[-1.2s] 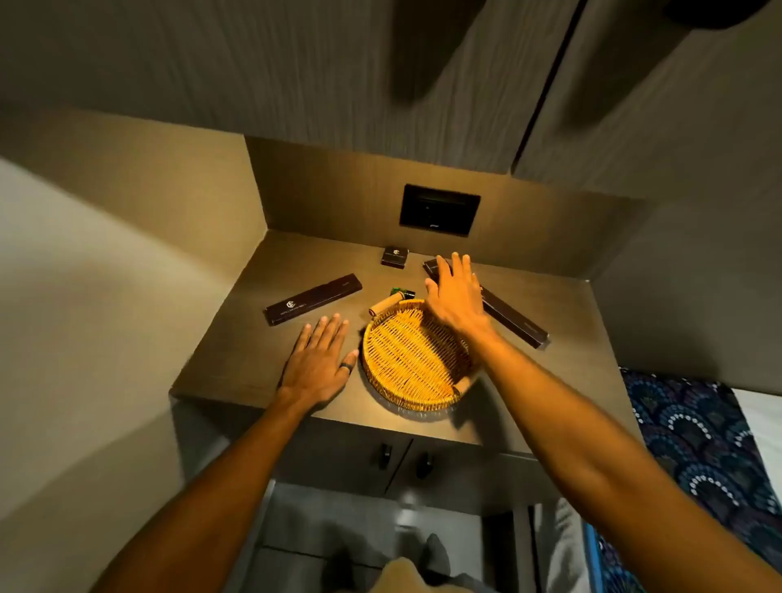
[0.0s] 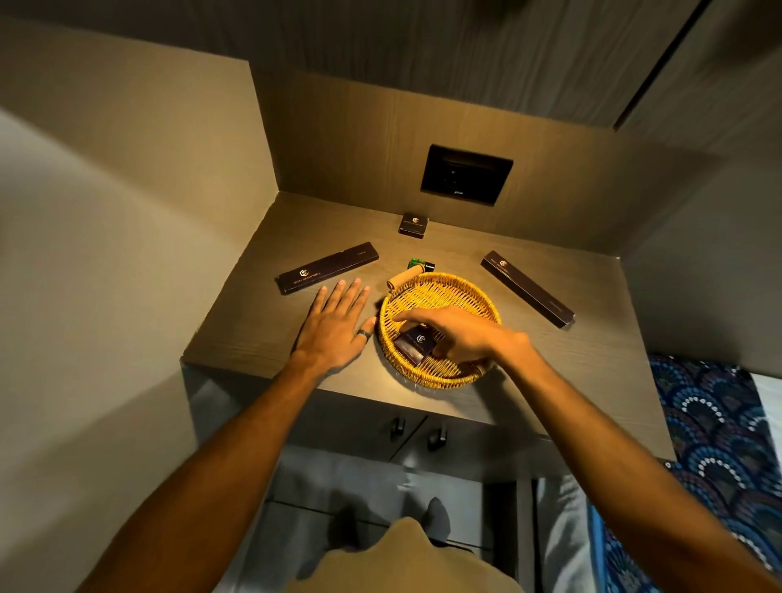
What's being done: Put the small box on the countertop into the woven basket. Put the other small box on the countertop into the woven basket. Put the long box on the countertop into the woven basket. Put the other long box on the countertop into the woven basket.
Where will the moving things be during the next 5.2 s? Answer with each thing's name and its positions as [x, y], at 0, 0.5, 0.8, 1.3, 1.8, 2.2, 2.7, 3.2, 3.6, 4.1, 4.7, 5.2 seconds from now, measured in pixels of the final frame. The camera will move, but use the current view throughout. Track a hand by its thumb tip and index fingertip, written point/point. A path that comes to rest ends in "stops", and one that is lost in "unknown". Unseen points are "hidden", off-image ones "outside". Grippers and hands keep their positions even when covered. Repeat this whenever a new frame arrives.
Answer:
small dark brown box: [413, 225] [413, 225] [413, 225] [401, 226] [437, 303] [436, 326] stops
long dark brown box: [528, 289] [528, 289] [528, 289] [528, 289] [528, 289] [528, 289] [528, 289] [522, 283] [504, 276] [478, 340] [479, 331] [479, 331]
right hand: [441, 355]/[400, 315] [426, 271]/[435, 229] [392, 241]/[413, 215] [396, 240]/[408, 225] [438, 326]/[420, 294] [442, 347]/[418, 318] [441, 307]/[441, 266] [517, 306]/[530, 287] [528, 291]/[508, 263] [507, 327]/[473, 309] [417, 258]/[420, 218] [339, 276]/[327, 255]

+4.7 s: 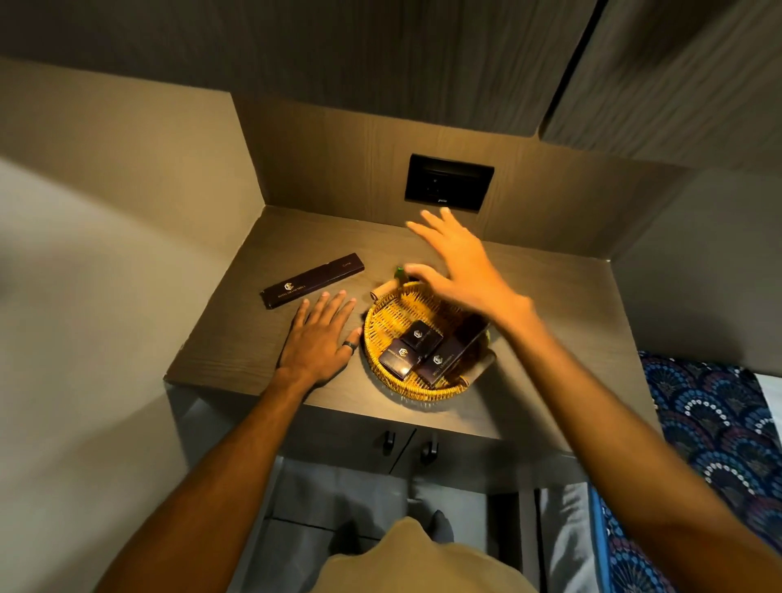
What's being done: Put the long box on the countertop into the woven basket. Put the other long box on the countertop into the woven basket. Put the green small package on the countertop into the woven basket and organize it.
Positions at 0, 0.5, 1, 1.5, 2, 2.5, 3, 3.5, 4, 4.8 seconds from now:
long dark brown box: [312, 280] [308, 277] [380, 233] [407, 305] stops
small green package: [402, 274] [402, 274] [402, 274] [402, 274] [402, 274] [411, 267] [469, 287] [438, 306] stops
left hand: [356, 330]/[351, 298] [353, 337]/[349, 300] [355, 332]/[351, 297] [356, 330]/[350, 297] [355, 329]/[350, 297] [356, 327]/[351, 297] [362, 332]/[358, 300] [356, 329]/[350, 298] [353, 309]/[353, 281] [395, 321]/[383, 281]
right hand: [398, 269]/[400, 228] [324, 289]/[313, 268] [422, 250]/[403, 220] [442, 301]/[417, 277] [409, 265]/[411, 225] [409, 266]/[407, 254] [459, 302]/[451, 294] [445, 321]/[444, 289] [452, 327]/[483, 302] [462, 318]/[476, 287]

